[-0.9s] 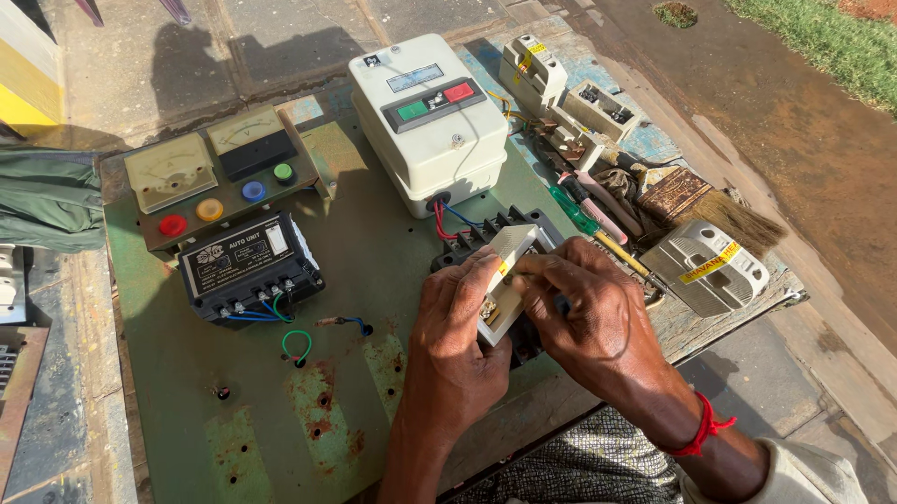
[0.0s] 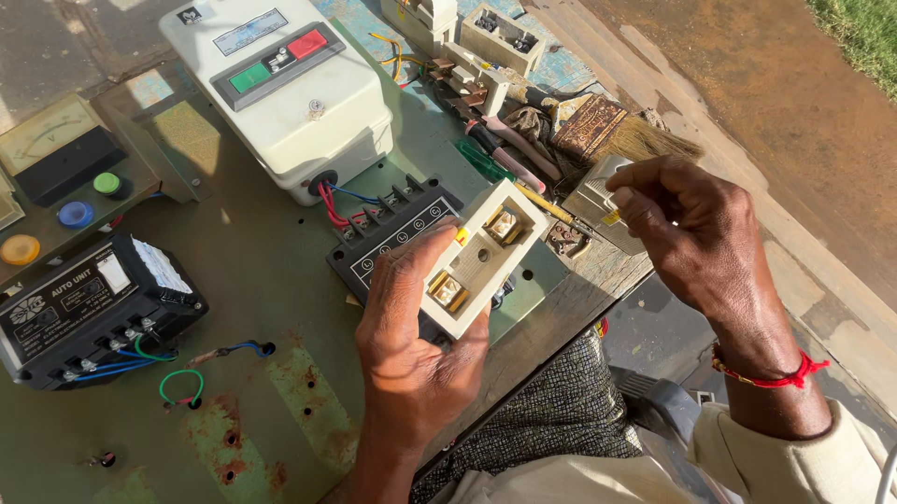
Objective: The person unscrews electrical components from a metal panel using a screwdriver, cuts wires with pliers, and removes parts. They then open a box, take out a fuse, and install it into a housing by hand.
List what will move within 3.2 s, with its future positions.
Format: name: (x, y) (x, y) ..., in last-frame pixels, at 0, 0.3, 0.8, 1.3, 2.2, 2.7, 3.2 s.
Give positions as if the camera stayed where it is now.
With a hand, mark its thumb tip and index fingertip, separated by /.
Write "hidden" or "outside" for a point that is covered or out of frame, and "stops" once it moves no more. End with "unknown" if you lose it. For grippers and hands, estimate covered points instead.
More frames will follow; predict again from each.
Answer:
white ceramic fuse holder base: (479, 259) (502, 247) (480, 240) (480, 242) (484, 245) (492, 258) (485, 273)
small metal screw: hidden hidden hidden hidden (601, 177) (511, 233) hidden
left hand: (478, 301)/(444, 231) (503, 285)/(469, 218) (494, 283)/(449, 221) (494, 284)/(449, 223) (492, 287)/(455, 222) (497, 293)/(470, 230) (498, 304)/(471, 236)
right hand: (610, 206)/(604, 191) (593, 257)/(583, 237) (576, 244)/(571, 218) (552, 240)/(529, 217) (608, 188)/(603, 161) (536, 243)/(522, 213) (510, 278)/(495, 251)

